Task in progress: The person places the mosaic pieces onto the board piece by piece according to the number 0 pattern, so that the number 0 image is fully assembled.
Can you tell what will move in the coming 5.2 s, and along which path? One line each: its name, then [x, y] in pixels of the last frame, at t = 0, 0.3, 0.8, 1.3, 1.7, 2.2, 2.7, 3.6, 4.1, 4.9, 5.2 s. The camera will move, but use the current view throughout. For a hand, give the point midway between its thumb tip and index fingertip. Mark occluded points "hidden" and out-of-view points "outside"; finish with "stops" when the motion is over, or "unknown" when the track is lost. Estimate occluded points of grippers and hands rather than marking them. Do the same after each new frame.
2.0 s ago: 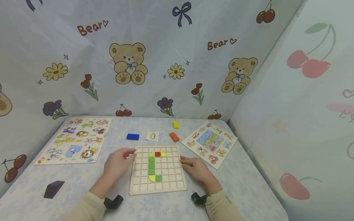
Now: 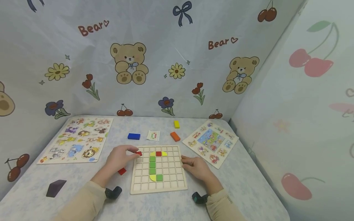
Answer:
red square tile: [139, 153] [154, 154] [164, 161] stops
red square tile: [117, 167] [117, 167] [117, 167] [117, 167] [117, 167] [117, 167] [117, 167] [119, 165] [119, 165] [123, 164] [127, 163]
left hand: [140, 154] [155, 155] [166, 163] [168, 163] [168, 162] [134, 155] [118, 167] [121, 167] [120, 166] [124, 165] [129, 165]

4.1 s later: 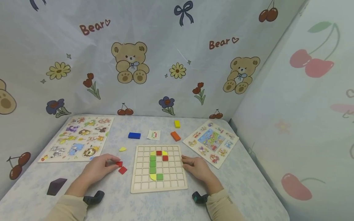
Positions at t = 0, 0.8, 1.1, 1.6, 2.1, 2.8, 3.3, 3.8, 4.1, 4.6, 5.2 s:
red square tile: [119, 164] [123, 163] [127, 163] [155, 164] [167, 166] stops
red square tile: [122, 170] [122, 170] [122, 170] [122, 170] [122, 170] [122, 170] [122, 170] [123, 168] [123, 168] [128, 167] [155, 172]
left hand: [121, 165] [124, 164] [130, 164] [157, 165] [169, 169] [159, 163] [127, 164] [124, 170] [125, 170] [130, 169] [157, 174]

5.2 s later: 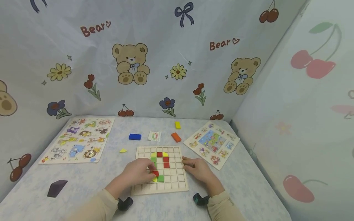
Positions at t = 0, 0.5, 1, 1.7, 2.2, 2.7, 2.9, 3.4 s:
red square tile: [155, 173] [167, 173] stops
yellow quarter-circle tile: [123, 150] [123, 150] [123, 150] [123, 150] [124, 153] [130, 153] [143, 159] [167, 179]
left hand: [157, 176] [169, 176] [170, 175] [126, 149] [128, 155] [132, 154] [146, 160] [169, 183]

